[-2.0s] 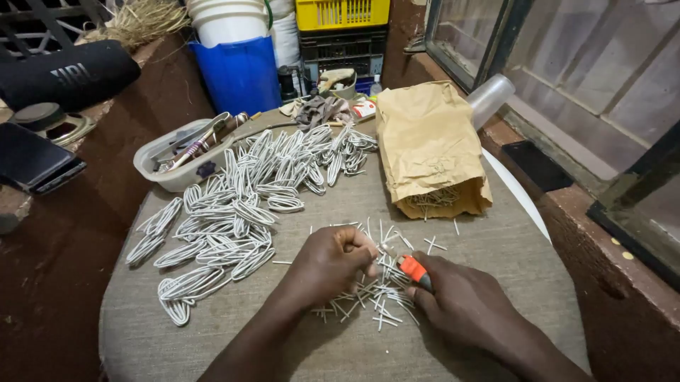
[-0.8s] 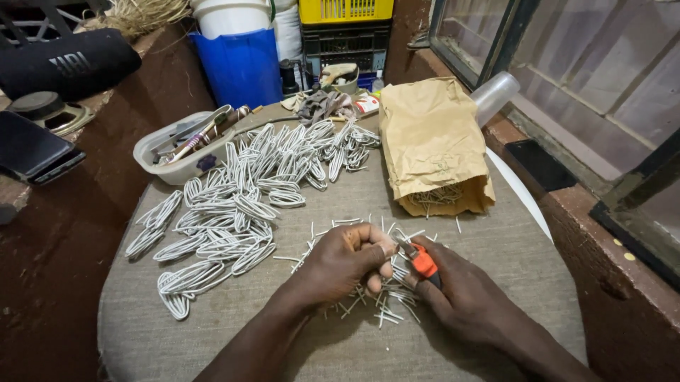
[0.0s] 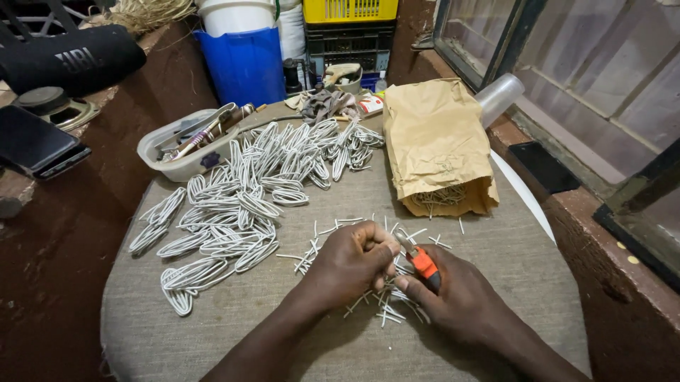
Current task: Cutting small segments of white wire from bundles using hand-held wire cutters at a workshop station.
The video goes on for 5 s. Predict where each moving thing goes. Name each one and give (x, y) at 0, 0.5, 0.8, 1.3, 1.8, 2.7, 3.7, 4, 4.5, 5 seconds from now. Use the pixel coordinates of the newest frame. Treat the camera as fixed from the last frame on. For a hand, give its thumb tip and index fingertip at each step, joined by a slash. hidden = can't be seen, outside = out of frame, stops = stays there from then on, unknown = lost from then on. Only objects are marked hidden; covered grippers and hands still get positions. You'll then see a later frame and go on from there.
orange-handled wire cutters: (423, 262) (428, 264) (432, 264) (429, 262) (447, 264) (447, 282) (435, 284) (436, 286) (441, 263) (433, 260)
short white wire piece: (404, 250) (413, 248) (418, 249) (413, 243) hidden hidden hidden hidden hidden hidden
short white wire piece: hidden hidden hidden hidden hidden hidden (391, 234) (391, 226) (405, 225) (413, 233)
left hand: (397, 246)/(397, 254) (406, 254)/(401, 258) (411, 255)/(405, 259) (407, 252)/(398, 259) (389, 239)/(375, 269) (337, 239)/(342, 234) (390, 245)/(396, 253) (381, 239)/(387, 245) (394, 238)/(398, 235) (400, 244)/(401, 244)
right hand: (399, 278)/(404, 271) (410, 273)/(418, 280) (416, 274)/(419, 284) (413, 273)/(424, 283) (423, 274)/(445, 296) (447, 302)/(459, 302) (434, 307)/(454, 313) (435, 308)/(457, 315) (440, 286)/(448, 289) (431, 283)/(435, 267)

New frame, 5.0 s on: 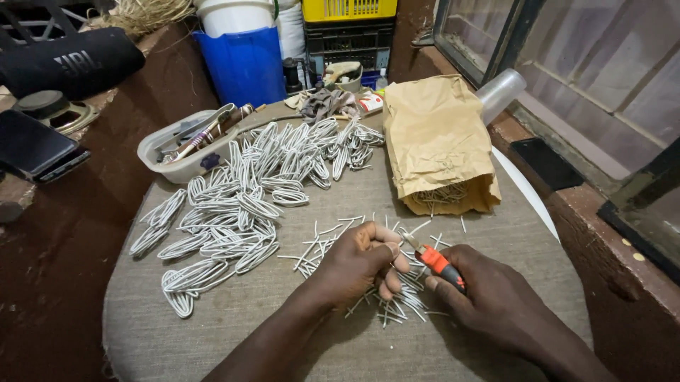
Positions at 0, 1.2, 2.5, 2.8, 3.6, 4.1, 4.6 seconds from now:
short white wire piece: hidden hidden hidden hidden (399, 232) (401, 242) (406, 246)
left hand: (399, 244)/(400, 244) (401, 248)/(404, 256) (371, 236)/(366, 250) (371, 250)/(374, 256) (383, 246)/(386, 253) (388, 252)/(392, 257) (394, 254)/(394, 261)
right hand: (431, 282)/(436, 267) (419, 271)/(428, 269) (450, 283)/(451, 275) (431, 275)/(443, 279) (429, 279)/(459, 292) (417, 277)/(447, 289) (410, 290)/(407, 282)

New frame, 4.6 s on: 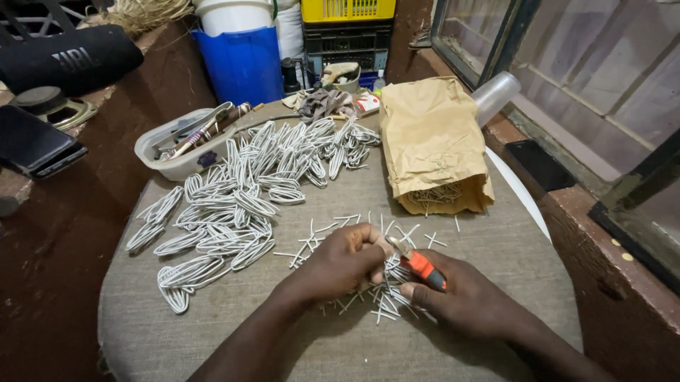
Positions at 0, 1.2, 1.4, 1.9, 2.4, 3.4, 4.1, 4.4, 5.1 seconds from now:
orange-handled wire cutters: (420, 264) (438, 267) (434, 269) (430, 268) (419, 257) (420, 257) (424, 260) (420, 267) (420, 273)
short white wire piece: hidden hidden hidden (368, 254) (388, 229) (397, 234) (411, 239) (408, 237) hidden
left hand: (387, 251)/(387, 258) (341, 278)/(352, 273) (350, 268)/(343, 278) (362, 246)/(353, 259) (375, 233)/(381, 238) (390, 250)/(377, 274) (397, 254)/(384, 266) (384, 249)/(383, 258) (348, 275)/(348, 279)
right hand: (403, 287)/(399, 280) (429, 286)/(437, 281) (426, 290)/(440, 287) (422, 285)/(433, 285) (424, 277)/(431, 284) (409, 273)/(423, 273) (407, 269)/(418, 269) (401, 279)/(413, 291) (416, 291)/(435, 297)

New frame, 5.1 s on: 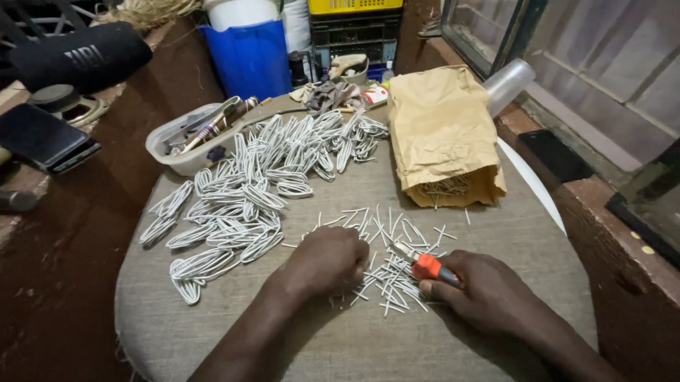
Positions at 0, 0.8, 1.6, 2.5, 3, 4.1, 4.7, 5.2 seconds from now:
orange-handled wire cutters: (427, 266) (436, 257) (422, 256) (426, 253) (435, 255) (438, 260) (425, 255) (431, 263)
short white wire piece: hidden (388, 230) (393, 233) (413, 224) (420, 227) hidden hidden hidden
short white wire piece: hidden hidden hidden hidden hidden (385, 229) (398, 235) (412, 239)
left hand: (354, 269)/(354, 272) (380, 240)/(391, 230) (386, 246)/(383, 231) (396, 237)/(377, 260) (392, 245)/(392, 249) (381, 235)/(382, 241) (390, 248)/(389, 253) (398, 250)/(394, 266)
right hand: (423, 284)/(442, 290) (440, 278)/(434, 252) (427, 277)/(419, 255) (406, 270)/(413, 262) (416, 269)/(417, 278) (439, 280)/(437, 268) (433, 279)/(430, 244) (416, 281)/(419, 271)

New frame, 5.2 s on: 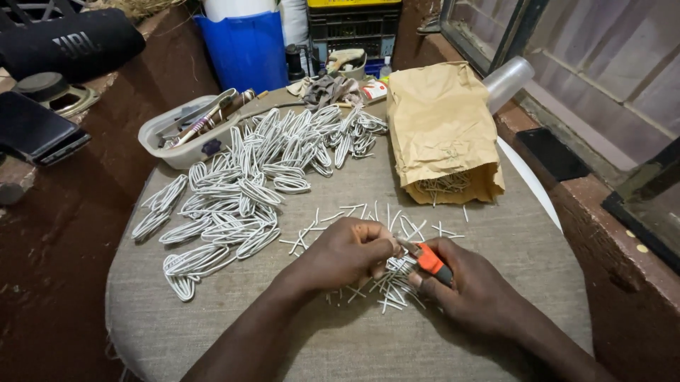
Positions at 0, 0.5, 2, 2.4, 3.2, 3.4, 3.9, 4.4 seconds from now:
orange-handled wire cutters: (428, 260) (430, 253) (435, 261) (428, 259) (430, 258) (429, 256) (442, 257) (445, 263)
short white wire piece: hidden hidden (402, 232) (406, 233) (419, 229) (419, 233) hidden hidden
left hand: (396, 247)/(392, 263) (398, 246)/(389, 257) (389, 244)/(389, 265) (390, 244)/(391, 260) (401, 240)/(399, 257) (400, 239)/(394, 259) (338, 209)/(343, 221) (351, 251)/(354, 253)
right hand: (414, 278)/(416, 268) (407, 264)/(412, 274) (439, 281)/(433, 260) (429, 279)/(427, 251) (413, 273)/(419, 269) (428, 275)/(429, 263) (429, 270)/(434, 264) (440, 283)/(468, 288)

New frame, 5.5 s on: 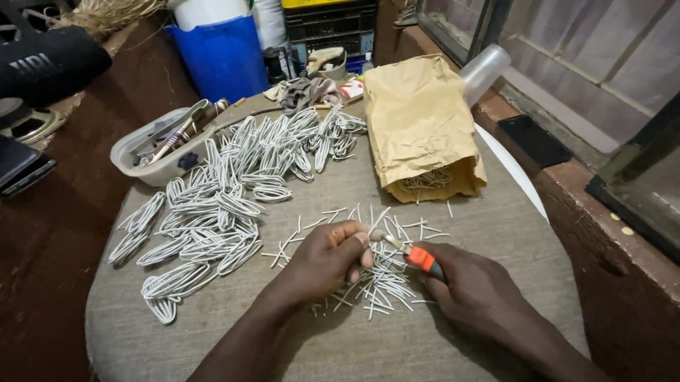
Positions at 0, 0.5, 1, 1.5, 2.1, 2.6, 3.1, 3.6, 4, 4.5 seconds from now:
orange-handled wire cutters: (420, 258) (412, 254) (415, 252) (418, 253) (435, 255) (427, 267) (419, 261) (412, 259) (412, 258) (419, 252)
short white wire piece: (376, 223) (386, 231) (392, 228) (398, 231) hidden hidden hidden hidden hidden hidden
left hand: (368, 238)/(386, 238) (374, 246)/(377, 253) (380, 242)/(380, 252) (380, 246)/(373, 256) (322, 240)/(324, 254) (334, 252)/(333, 257) (371, 246)/(374, 252) (372, 247)/(374, 257) stops
right hand: (421, 276)/(414, 248) (415, 276)/(406, 242) (396, 273)/(409, 267) (400, 263)/(414, 268) (416, 268)/(422, 262) (415, 285)/(424, 278) (424, 281)/(422, 244) (412, 281)/(414, 245) (398, 276)/(415, 271) (404, 260)/(415, 280)

